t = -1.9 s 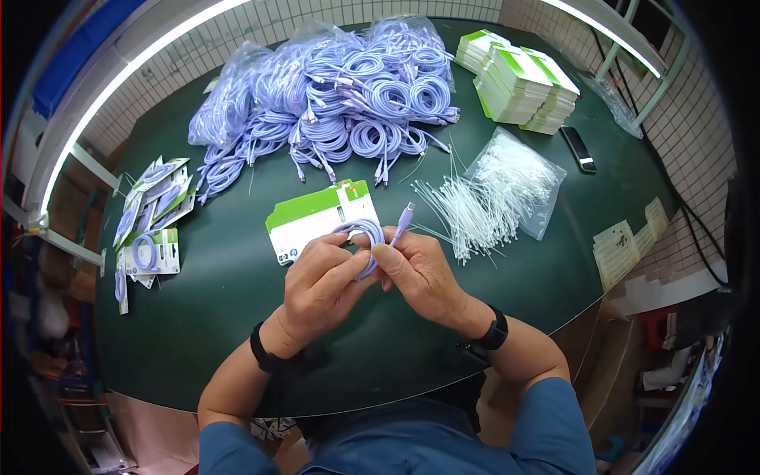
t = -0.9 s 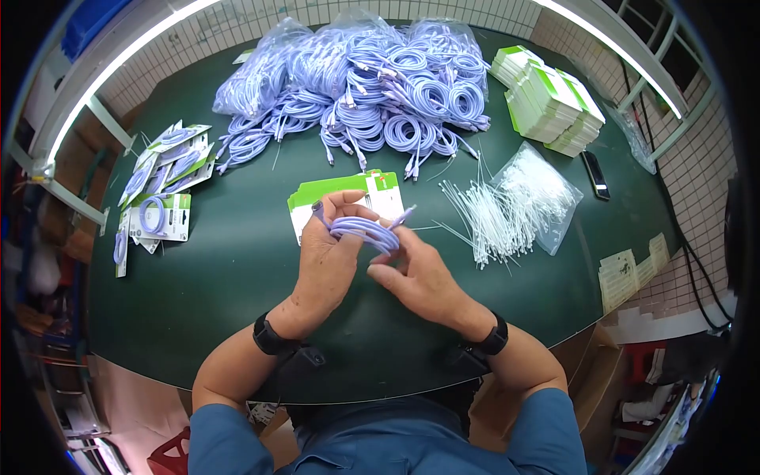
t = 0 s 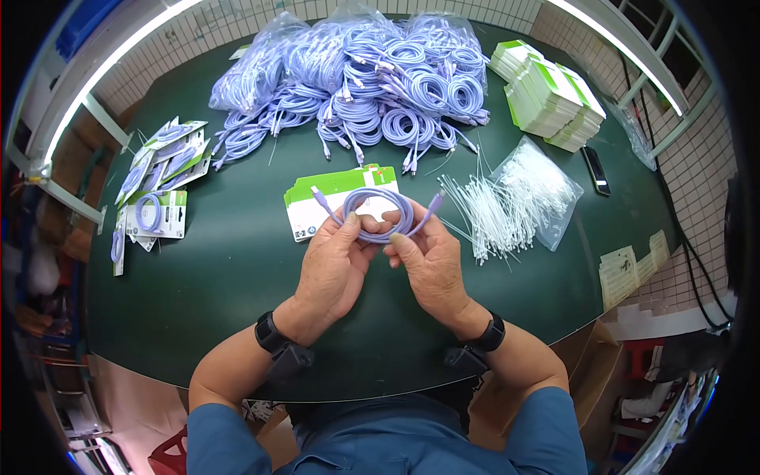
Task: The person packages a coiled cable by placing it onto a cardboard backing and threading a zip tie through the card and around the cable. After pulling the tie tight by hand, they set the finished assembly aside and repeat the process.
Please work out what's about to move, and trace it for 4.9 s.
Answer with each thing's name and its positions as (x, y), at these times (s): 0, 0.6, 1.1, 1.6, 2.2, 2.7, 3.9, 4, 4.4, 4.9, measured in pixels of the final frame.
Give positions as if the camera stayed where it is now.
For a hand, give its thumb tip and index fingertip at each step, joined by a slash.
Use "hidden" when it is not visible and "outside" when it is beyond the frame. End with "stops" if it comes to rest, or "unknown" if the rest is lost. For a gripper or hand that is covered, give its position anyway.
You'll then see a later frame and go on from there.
coiled lavender USB cable: (378, 215) (371, 238) (377, 263) (376, 259) (376, 225) (384, 225) (393, 246) (392, 247) (394, 243) (386, 236)
left hand: (352, 211)/(371, 206) (343, 202)/(370, 199) (371, 260)/(379, 242) (372, 246)/(379, 227) (413, 270)/(410, 213) (401, 265)/(411, 240) (385, 282)/(398, 275) (384, 284)/(398, 277) (387, 286)/(398, 277) (378, 279)/(389, 271)
right hand: (395, 228)/(391, 203) (393, 230)/(374, 233) (382, 265)/(390, 271) (384, 262)/(391, 275) (394, 228)/(383, 240) (403, 231)/(397, 202) (397, 283)/(396, 259) (396, 288)/(395, 260) (407, 288)/(404, 260) (404, 272)/(397, 256)

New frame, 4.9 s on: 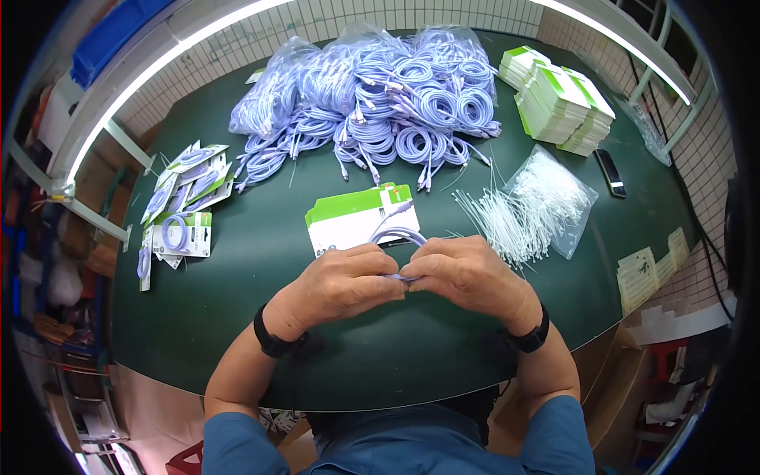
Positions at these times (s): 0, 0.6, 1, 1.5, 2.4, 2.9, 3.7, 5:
coiled lavender USB cable: (399, 253) (393, 261) (418, 221) (432, 206) (390, 242) (393, 237) (391, 240) (374, 258)
green and white backing card: (363, 217) (363, 217) (363, 217) (368, 215) (374, 280) (363, 287) (395, 249) (369, 267)
left hand: (393, 293)/(402, 286) (381, 295)/(397, 291) (372, 254)/(374, 222) (362, 246)/(350, 201) (372, 289)/(378, 279) (367, 300)/(383, 299) (386, 280)/(396, 256) (366, 252)/(370, 243)
right hand: (417, 286)/(409, 271) (411, 292)/(399, 276) (428, 254)/(421, 242) (438, 233)/(433, 221) (400, 262)/(398, 251) (399, 265)/(398, 253) (405, 277)/(399, 263) (384, 298)/(378, 279)

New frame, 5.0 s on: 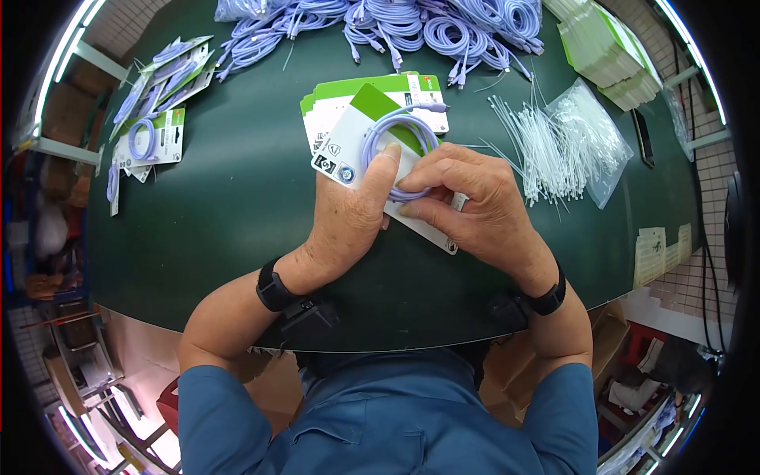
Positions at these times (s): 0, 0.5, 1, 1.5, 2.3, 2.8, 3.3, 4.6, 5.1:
coiled lavender USB cable: (399, 156) (400, 158) (346, 106) (302, 76) (486, 276) (507, 316) (514, 339) (519, 327) (415, 138)
green and white backing card: (389, 169) (391, 168) (355, 116) (322, 89) (442, 259) (452, 285) (448, 304) (450, 304) (410, 131)
white zip tie: (465, 141) (465, 141) (465, 141) (431, 163) (502, 114) (483, 132) (502, 224) (454, 256) (393, 216)
left hand: (389, 145)/(391, 135) (394, 156)/(391, 139) (338, 107)/(340, 89) (291, 77)/(294, 71) (406, 253)/(442, 230) (418, 282)/(458, 269) (420, 301)/(456, 291) (423, 292)/(461, 281) (412, 157)/(407, 131)
right hand: (407, 213)/(403, 186) (409, 212)/(406, 188) (465, 148)/(472, 127) (442, 168)/(450, 157) (500, 121)/(501, 128) (487, 132)/(489, 131) (463, 240)/(476, 224) (447, 271)/(450, 259) (516, 137)/(530, 116)

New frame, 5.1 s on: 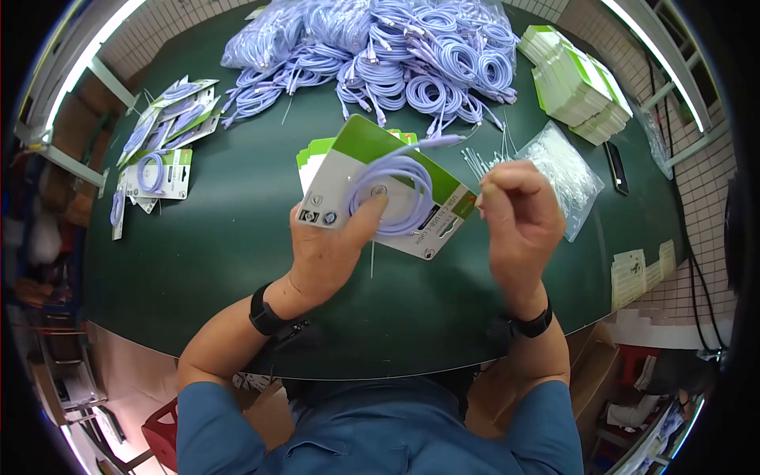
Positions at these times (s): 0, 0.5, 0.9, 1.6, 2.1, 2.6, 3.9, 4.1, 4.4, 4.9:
coiled lavender USB cable: (391, 195) (410, 161) (408, 162) (418, 172) (416, 165) (411, 165) (424, 177) stops
green and white backing card: (386, 190) (418, 162) (414, 162) (416, 168) (418, 162) (415, 161) (426, 175) (427, 179) (424, 173) (423, 173)
white zip tie: (373, 258) (408, 226) (407, 240) (417, 234) (407, 250) (403, 254) (453, 204) (447, 190) (436, 192) (422, 229)
left hand: (388, 209)/(384, 189) (400, 163)/(392, 151) (401, 168)/(390, 151) (408, 184)/(400, 159) (402, 176)/(389, 148) (397, 171)/(382, 143) (412, 187)/(404, 161) (417, 190)/(414, 170) (415, 186)/(412, 166) (416, 187)/(410, 165)
right hand: (473, 190)/(484, 171) (420, 231)/(409, 212) (412, 248)/(403, 235) (414, 219)/(416, 211) (410, 235)/(409, 232) (408, 257)/(408, 241) (426, 218)/(445, 210) (434, 202)/(443, 196) (436, 198)/(436, 188) (433, 238)/(422, 226)

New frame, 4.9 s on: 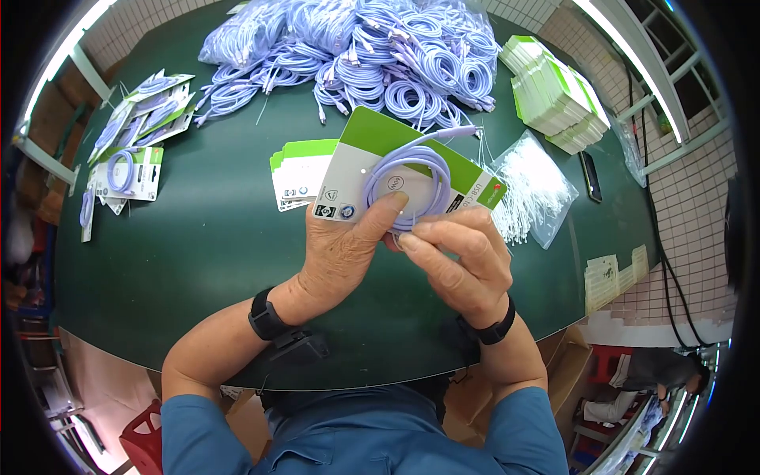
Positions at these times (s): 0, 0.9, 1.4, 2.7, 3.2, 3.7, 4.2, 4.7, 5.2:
coiled lavender USB cable: (407, 186) (405, 185) (405, 187) (424, 222) (429, 235) (410, 225) (400, 225) (372, 188) (371, 228)
green and white backing card: (406, 182) (403, 178) (405, 182) (431, 217) (434, 226) (425, 223) (413, 218) (394, 187) (385, 226)
white zip tie: (404, 240) (399, 244) (396, 238) (392, 260) hidden hidden hidden hidden (404, 192)
left hand: (398, 196)/(392, 173) (398, 195)/(392, 172) (397, 202)/(396, 189) (415, 228)/(407, 183) (424, 245)/(420, 203) (416, 236)/(419, 205) (404, 236)/(411, 203) (383, 204)/(382, 173) (365, 221)/(385, 172)
right hand: (414, 248)/(405, 238) (407, 239)/(407, 235) (407, 236)/(404, 229) (422, 245)/(403, 220) (426, 211)/(422, 201) (429, 192)/(425, 197) (437, 189)/(434, 198) (446, 198)/(439, 184) (425, 215)/(417, 197)

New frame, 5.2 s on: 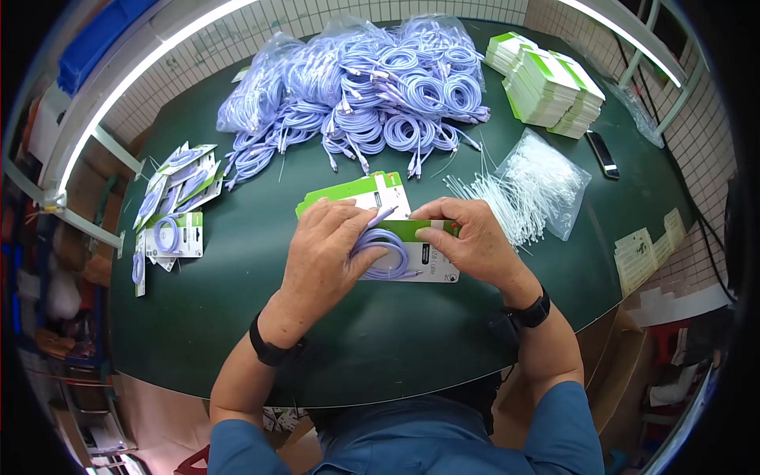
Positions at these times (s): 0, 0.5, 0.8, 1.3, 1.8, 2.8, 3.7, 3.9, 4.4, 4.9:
coiled lavender USB cable: (378, 254) (388, 257) (390, 254) (389, 249) (391, 254) (397, 254) (394, 257) (401, 265) (411, 276) (411, 279)
green and white backing card: (389, 251) (390, 252) (391, 250) (391, 244) (392, 248) (405, 247) (402, 250) (410, 258) (420, 271) (421, 274)
white zip tie: (400, 218) (394, 222) (390, 225) (384, 228) (392, 228) (391, 229) (390, 232) (398, 237) (408, 248) (407, 249)
white zip tie: hidden hidden hidden hidden hidden hidden hidden (473, 192) (476, 179) (450, 194)
left hand: (373, 250)/(377, 206) (382, 253)/(395, 223) (380, 251)/(387, 230) (373, 247)/(372, 241) (375, 253)/(374, 248) (382, 257)/(378, 250) (381, 261)/(375, 254) (387, 268)/(383, 261) (394, 279)/(391, 273) (393, 281)/(391, 274)
right hand: (424, 235)/(414, 220) (408, 250)/(408, 232) (407, 251)/(415, 240) (406, 251)/(408, 240) (411, 254)/(413, 244) (450, 212)/(454, 202) (471, 222)/(475, 224) (473, 205)/(476, 205) (474, 181)/(474, 179) (450, 195)/(441, 180)

